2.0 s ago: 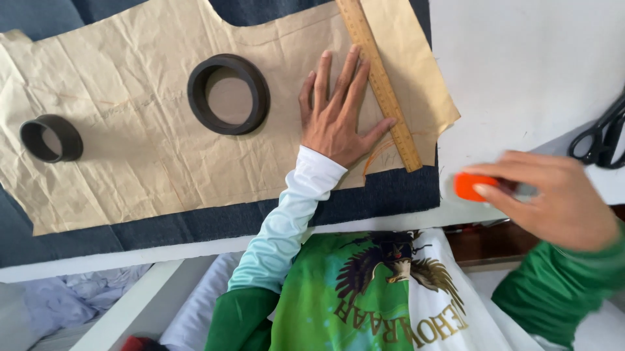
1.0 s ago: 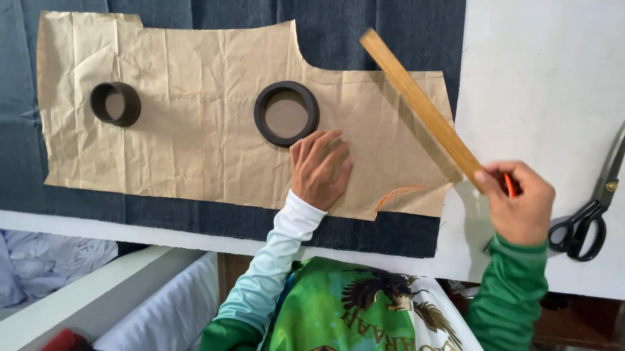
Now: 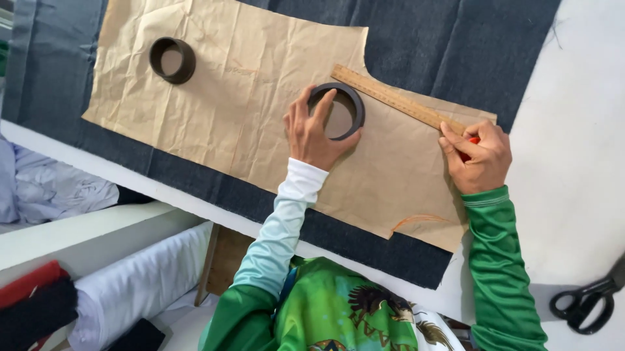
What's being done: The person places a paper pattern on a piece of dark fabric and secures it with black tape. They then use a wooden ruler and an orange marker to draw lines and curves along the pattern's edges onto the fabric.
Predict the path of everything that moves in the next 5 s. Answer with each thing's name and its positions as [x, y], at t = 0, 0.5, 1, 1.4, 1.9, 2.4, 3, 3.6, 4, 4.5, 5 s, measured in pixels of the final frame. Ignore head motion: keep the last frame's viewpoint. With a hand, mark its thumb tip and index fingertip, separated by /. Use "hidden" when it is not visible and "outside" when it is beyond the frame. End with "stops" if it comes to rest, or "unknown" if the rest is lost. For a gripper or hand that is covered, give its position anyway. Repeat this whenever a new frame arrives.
wooden ruler: [405, 104] [405, 105] [411, 111] [414, 112] [416, 111] [417, 111] [416, 109] [414, 111] stops
orange tailor's chalk: [473, 142] [472, 141] [526, 153] [535, 145] [533, 146] [533, 149] [534, 96] [461, 93] [451, 82] [434, 91] [438, 94]
large black ring weight: [335, 112] [313, 137] [308, 140] stops
left hand: [360, 133]/[332, 90] [379, 163]/[356, 118] [445, 180]/[441, 125] [450, 177]/[442, 123] [453, 168]/[441, 121] stops
right hand: [443, 136]/[441, 127] [448, 135]/[445, 125] [499, 131]/[509, 120] [502, 131]/[507, 120] [500, 130]/[508, 123] [506, 129]/[511, 122] [524, 93]/[533, 88] [466, 86]/[453, 76] [459, 75]/[448, 71] [438, 85]/[426, 76] [442, 89]/[427, 81]

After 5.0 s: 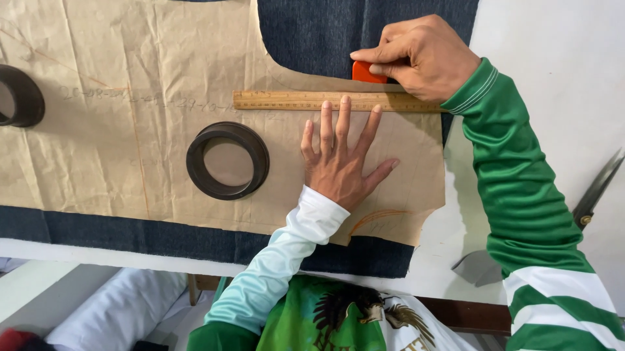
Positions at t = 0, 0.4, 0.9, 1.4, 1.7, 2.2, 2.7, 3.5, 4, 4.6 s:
wooden ruler: [340, 101] [341, 101] [341, 101] [342, 101] [342, 101] [340, 100] [341, 102] [327, 98] stops
orange tailor's chalk: [369, 71] [403, 74] [432, 77] [450, 69] [418, 47] [402, 74] [483, 41] [384, 65] [368, 68] [349, 68]
left hand: [399, 159]/[378, 109] [399, 158]/[378, 109] [399, 158]/[377, 108] [398, 160]/[377, 109] [398, 160]/[377, 109] [399, 158]/[377, 109] [400, 161]/[375, 109] [389, 159]/[361, 107] stops
right hand: [372, 63]/[352, 57] [409, 64]/[386, 56] [457, 58]/[416, 57] [459, 50]/[432, 50] [419, 33]/[407, 22] [406, 67]/[388, 59] [488, 27]/[480, 8] [384, 58]/[374, 50] [364, 61]/[357, 54] [344, 60]/[338, 55]

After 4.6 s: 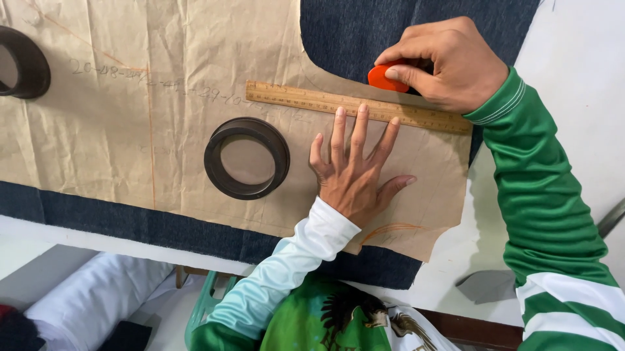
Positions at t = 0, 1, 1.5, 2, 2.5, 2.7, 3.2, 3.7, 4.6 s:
wooden ruler: [358, 107] [355, 107] [355, 107] [347, 110] [344, 108] [341, 107] [338, 109] [333, 108] [327, 109]
orange tailor's chalk: [389, 78] [365, 74] [353, 71] [361, 67] [357, 71] [354, 73] [345, 71] [339, 70] [333, 67]
left hand: [416, 178]/[394, 121] [413, 179]/[393, 121] [414, 176]/[393, 122] [339, 110]/[284, 92] [342, 102]/[279, 86] [339, 101]/[279, 86] [339, 101]/[279, 82] [338, 103]/[280, 78] [337, 111]/[287, 70]
right hand: [386, 69]/[379, 63] [362, 64]/[356, 59] [350, 61]/[345, 55] [367, 59]/[360, 48] [360, 66]/[350, 62] [354, 65]/[348, 60] [341, 62]/[337, 56] [335, 60]/[332, 55] [329, 57]/[326, 50]

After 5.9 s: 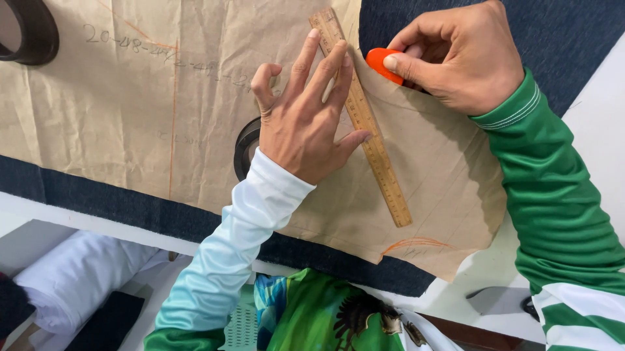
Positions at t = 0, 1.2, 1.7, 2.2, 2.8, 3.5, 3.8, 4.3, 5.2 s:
wooden ruler: [362, 118] [353, 118] [351, 119] [346, 118] [341, 119] [338, 124] stops
orange tailor's chalk: [386, 65] [386, 62] [387, 61] [386, 60] [385, 57] [388, 55] [390, 56] [432, 52] [438, 68]
large black ring weight: [275, 157] [275, 157] [275, 157] [275, 157] [275, 157] [275, 157] [275, 157] [275, 157] [146, 131]
left hand: [368, 135]/[347, 57] [351, 144]/[348, 63] [352, 142]/[338, 53] [332, 141]/[339, 52] [329, 137]/[342, 42] [338, 171]/[317, 96] [317, 188]/[288, 110] [282, 154]/[237, 89] [196, 139]/[115, 90]
right hand: [382, 57]/[392, 55] [382, 56]/[401, 58] [382, 55]/[402, 56] [383, 51]/[400, 55] [382, 46]/[399, 52] [385, 45]/[400, 51] [389, 46]/[404, 52] [447, 42]/[458, 44] [458, 59]/[465, 58]

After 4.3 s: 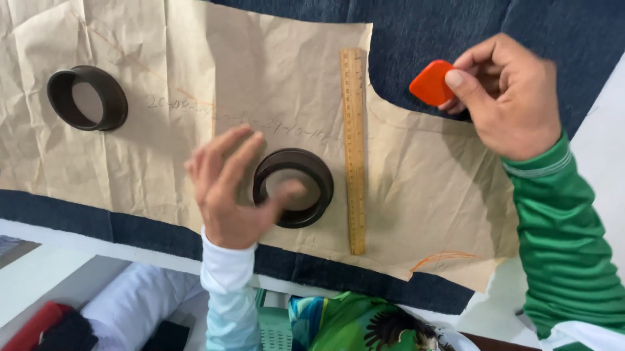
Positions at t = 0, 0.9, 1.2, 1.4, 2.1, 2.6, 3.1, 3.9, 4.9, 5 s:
orange tailor's chalk: [434, 83] [441, 96] [445, 100] [447, 101] [440, 133] [424, 145] [397, 164] [454, 95] [397, 91] [396, 90]
large black ring weight: [293, 188] [192, 179] [204, 164] [198, 169] stops
left hand: [306, 187]/[265, 138] [233, 180]/[172, 150] [264, 170]/[193, 130] [331, 144]/[307, 106] [380, 130]/[370, 88] [380, 130]/[367, 87] [380, 127]/[373, 94] [379, 127]/[366, 82] [373, 128]/[362, 82] [374, 128]/[362, 81]
right hand: [446, 73]/[457, 74] [458, 86]/[466, 84] [460, 92]/[467, 92] [463, 95]/[466, 95] [448, 127]/[453, 132] [428, 148]/[436, 145] [399, 160]/[408, 161] [475, 81]/[472, 88] [394, 93]/[391, 80] [394, 93]/[390, 80]

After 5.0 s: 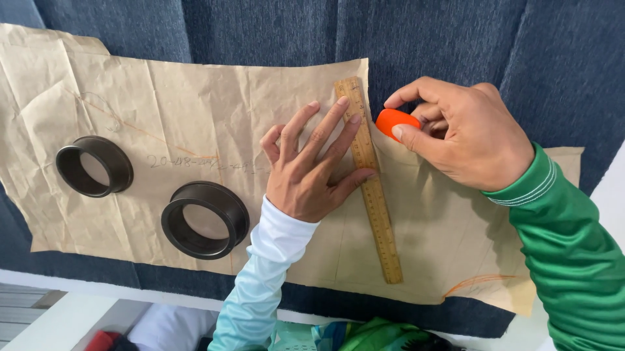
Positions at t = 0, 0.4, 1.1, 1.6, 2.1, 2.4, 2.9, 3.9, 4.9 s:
wooden ruler: [370, 180] [369, 182] [361, 181] [355, 177] [351, 170] stops
orange tailor's chalk: [397, 124] [396, 121] [394, 114] [393, 111] [391, 109] [391, 109] [389, 99] [392, 63] [390, 51]
left hand: [377, 168]/[358, 121] [377, 166]/[358, 122] [371, 165]/[358, 118] [364, 159]/[356, 109] [364, 152]/[355, 101] [364, 150]/[355, 97] [362, 147]/[355, 96] stops
right hand: [396, 127]/[390, 112] [396, 119]/[391, 101] [398, 110]/[391, 91] [396, 107]/[391, 88] [393, 105]/[389, 88] [394, 105]/[389, 87] [391, 92]/[386, 77] [397, 53]/[390, 37] [399, 38]/[387, 24]

